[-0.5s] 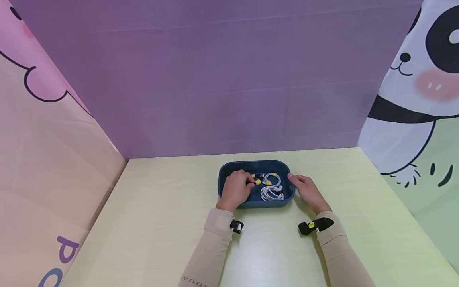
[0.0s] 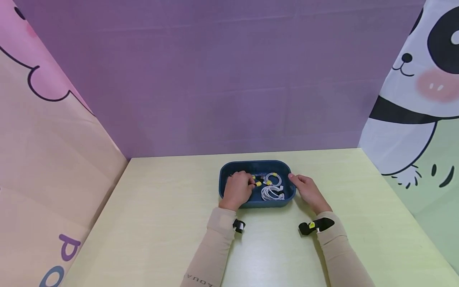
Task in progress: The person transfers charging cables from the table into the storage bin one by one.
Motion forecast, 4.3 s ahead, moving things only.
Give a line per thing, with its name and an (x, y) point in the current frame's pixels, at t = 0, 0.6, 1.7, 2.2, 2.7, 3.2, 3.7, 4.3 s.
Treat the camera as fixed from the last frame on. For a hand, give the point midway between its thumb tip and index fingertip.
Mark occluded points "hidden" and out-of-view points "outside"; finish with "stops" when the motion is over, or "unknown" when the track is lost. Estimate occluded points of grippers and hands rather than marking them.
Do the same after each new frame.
left hand: (248, 184) (248, 186) (249, 186) (249, 186) (248, 180) (221, 167) (217, 171) (217, 175)

